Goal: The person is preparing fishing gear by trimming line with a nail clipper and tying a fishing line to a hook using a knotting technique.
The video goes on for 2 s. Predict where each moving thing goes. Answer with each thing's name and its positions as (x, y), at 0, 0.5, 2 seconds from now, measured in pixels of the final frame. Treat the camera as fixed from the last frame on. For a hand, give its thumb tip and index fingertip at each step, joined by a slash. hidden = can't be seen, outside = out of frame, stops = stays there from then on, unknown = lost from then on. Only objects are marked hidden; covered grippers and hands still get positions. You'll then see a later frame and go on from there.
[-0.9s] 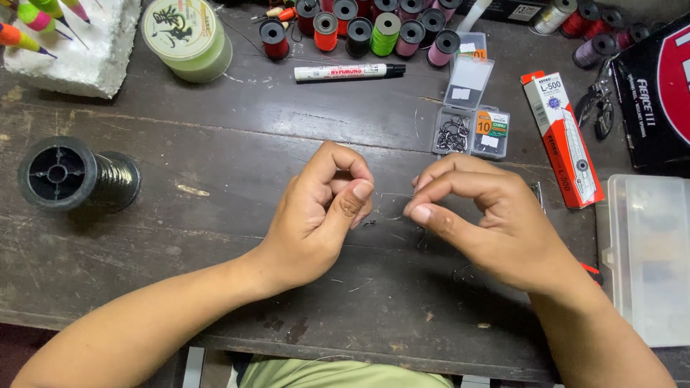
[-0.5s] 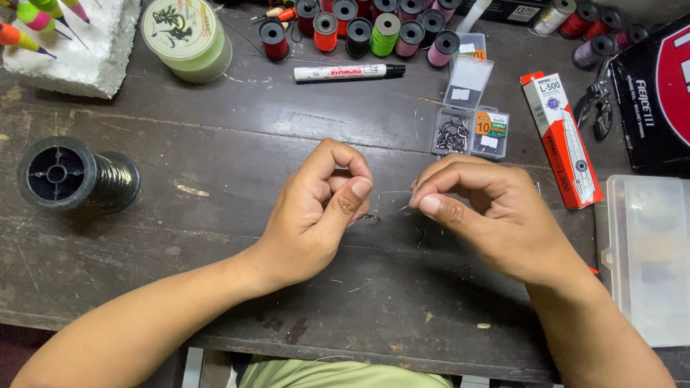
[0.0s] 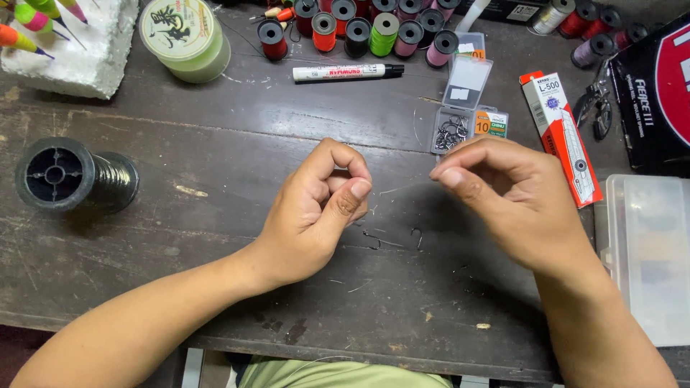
thin clear fishing line: (401, 189) (401, 194) (428, 255)
right hand: (443, 173)/(440, 179) (496, 167)/(458, 199) (465, 276)/(470, 324)

